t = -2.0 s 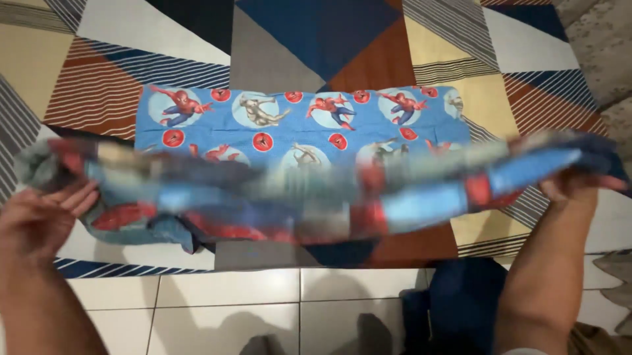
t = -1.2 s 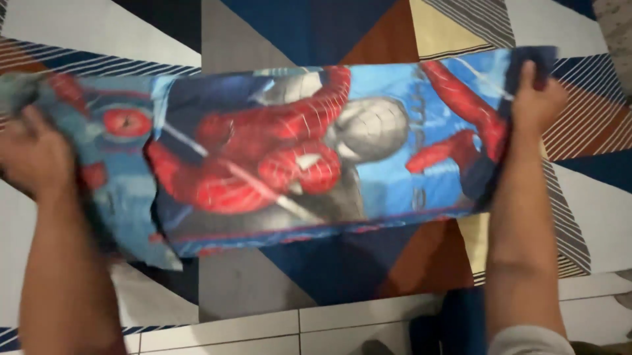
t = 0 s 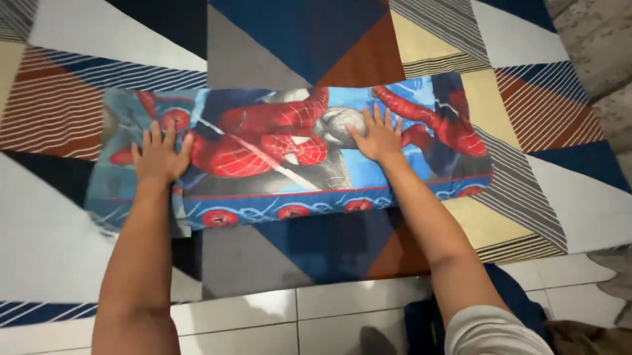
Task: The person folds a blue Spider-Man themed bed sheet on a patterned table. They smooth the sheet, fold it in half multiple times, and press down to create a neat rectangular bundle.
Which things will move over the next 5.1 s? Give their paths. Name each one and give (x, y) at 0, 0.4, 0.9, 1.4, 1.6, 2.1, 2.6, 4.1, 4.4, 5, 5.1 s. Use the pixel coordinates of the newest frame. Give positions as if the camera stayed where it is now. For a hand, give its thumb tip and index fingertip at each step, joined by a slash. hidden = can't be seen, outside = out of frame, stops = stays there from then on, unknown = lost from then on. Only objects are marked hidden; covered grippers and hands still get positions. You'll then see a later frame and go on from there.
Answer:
blue Spider-Man bed sheet: (291, 156) (299, 155) (304, 158) (303, 160) (305, 159) (288, 154) (296, 160) (290, 171) (286, 164) stops
left hand: (191, 135)/(172, 123) (161, 155)/(141, 147) (199, 189)/(172, 167) (263, 202)/(232, 169) (266, 207)/(237, 164) (223, 144)/(204, 122) (218, 130)/(199, 111) (122, 125)/(103, 132) (113, 115)/(98, 130) (104, 103)/(95, 101) (107, 102)/(97, 104)
right hand: (348, 126)/(364, 110) (377, 135)/(399, 128) (364, 147)/(389, 137) (314, 151)/(330, 130) (281, 152)/(290, 123) (228, 135)/(232, 115) (333, 104)/(345, 88) (440, 101)/(450, 107) (435, 95)/(442, 96) (448, 79)/(462, 84) (450, 81)/(466, 86)

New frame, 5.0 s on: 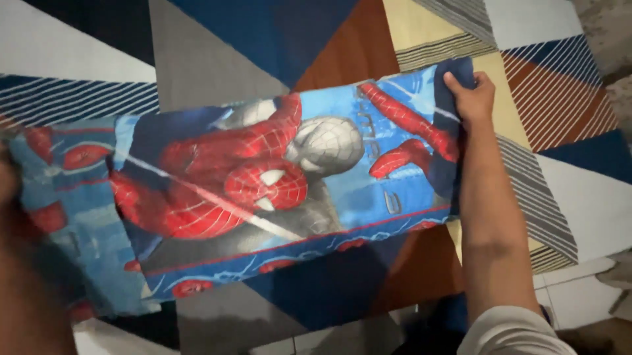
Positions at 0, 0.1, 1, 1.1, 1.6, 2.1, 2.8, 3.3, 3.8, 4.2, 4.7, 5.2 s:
blue Spider-Man bed sheet: (255, 187) (257, 191) (268, 190) (270, 198) (280, 194) (273, 195) (286, 191) (288, 191) (280, 194) (276, 194) (277, 194) (287, 190)
left hand: (23, 146)/(12, 143) (26, 143)/(16, 145) (52, 267)/(37, 276) (72, 272)/(49, 289) (259, 168)/(228, 146) (203, 158)/(175, 138) (256, 124)/(247, 127) (248, 121)/(236, 122) (241, 122)/(220, 133) (218, 118)/(190, 133) (184, 119)/(150, 144) (152, 145)/(118, 158)
right hand: (443, 73)/(461, 77) (446, 75)/(465, 78) (446, 152)/(462, 165) (439, 160)/(466, 152) (290, 162)/(302, 131) (317, 126)/(336, 105) (326, 116)/(343, 106) (330, 115)/(340, 107) (319, 110)/(342, 108) (321, 107)/(346, 110) (333, 85)/(375, 110) (371, 117)/(394, 118)

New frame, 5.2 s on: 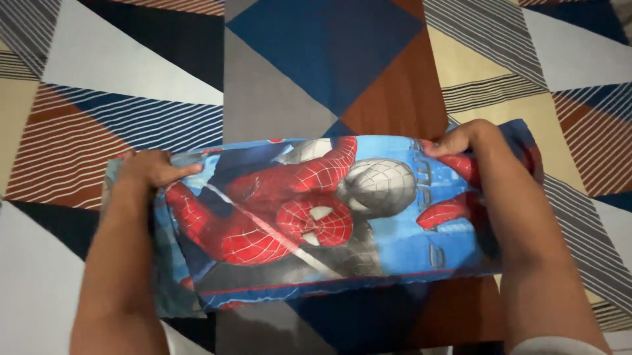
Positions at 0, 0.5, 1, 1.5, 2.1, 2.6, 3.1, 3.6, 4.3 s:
blue Spider-Man bed sheet: (321, 217) (311, 204) (316, 64) (294, 146) (292, 144) (295, 152) (302, 152) (304, 161) (305, 161)
left hand: (205, 164)/(172, 170) (191, 147)/(135, 172) (84, 150)/(11, 128) (159, 236)/(142, 219) (143, 242)/(133, 235) (147, 252)/(134, 242) (204, 173)/(184, 162) (179, 124)/(156, 119) (123, 155)/(105, 165)
right hand: (410, 158)/(431, 158) (425, 147)/(459, 140) (475, 112)/(518, 94) (425, 196)/(442, 168) (449, 191)/(475, 182) (464, 197)/(473, 196) (417, 153)/(429, 150) (410, 104)/(431, 92) (490, 127)/(484, 145)

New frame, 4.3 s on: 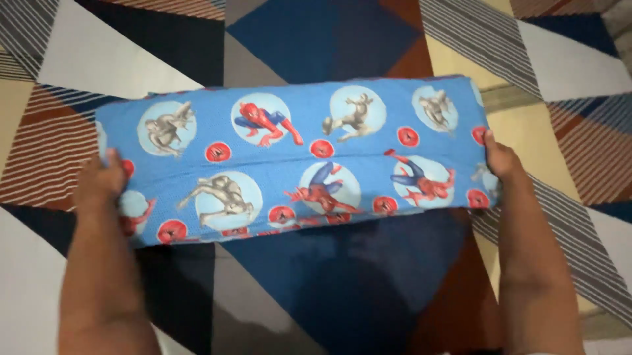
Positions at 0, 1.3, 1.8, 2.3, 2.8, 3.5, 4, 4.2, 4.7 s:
blue Spider-Man bed sheet: (299, 158) (291, 149) (263, 159) stops
left hand: (113, 147)/(97, 157) (91, 204)/(78, 215) (345, 126)/(326, 106) (342, 141)/(322, 116) (341, 140)/(322, 114) (337, 139)/(320, 111) (341, 135)/(323, 110) (339, 133)/(317, 110) (471, 180)/(462, 143)
right hand: (488, 127)/(483, 146) (468, 163)/(480, 160) (389, 122)/(398, 104) (416, 96)/(431, 79) (440, 99)/(452, 87) (508, 132)/(535, 127) (522, 156)/(527, 144) (449, 159)/(458, 134) (598, 188)/(631, 184)

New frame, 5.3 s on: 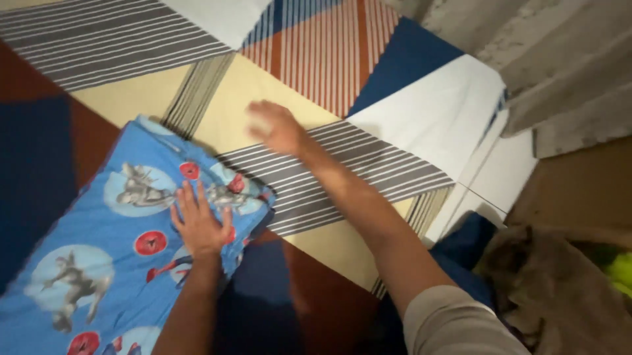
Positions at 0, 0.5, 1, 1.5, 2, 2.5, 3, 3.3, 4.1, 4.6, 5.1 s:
left hand: (228, 209)/(199, 182) (228, 209)/(198, 182) (221, 206)/(194, 184) (219, 193)/(192, 184) (380, 171)/(359, 141) (382, 177)/(361, 142) outside outside outside outside outside
right hand: (249, 129)/(247, 108) (483, 98)/(507, 103) (248, 162)/(248, 132) (480, 81)/(504, 87) (415, 77)/(437, 63) (416, 83)/(423, 70) (255, 123)/(250, 108) outside (334, 244)/(359, 205) outside/(242, 331) outside

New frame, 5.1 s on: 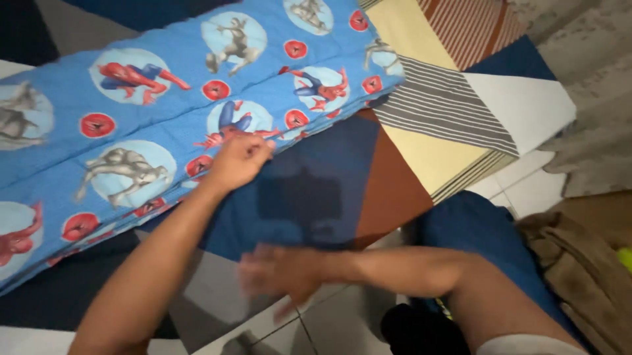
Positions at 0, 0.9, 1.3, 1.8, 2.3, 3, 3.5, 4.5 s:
left hand: (272, 144)/(270, 160) (298, 191)/(302, 169) (314, 247)/(307, 214) outside (81, 330)/(42, 306) outside outside (127, 186)/(76, 164)
right hand: (277, 322)/(242, 287) (302, 235)/(290, 223) (209, 155)/(218, 154) (164, 128)/(193, 133) (172, 134)/(199, 141) (173, 137)/(202, 139) (167, 130)/(197, 132) (266, 78)/(280, 61)

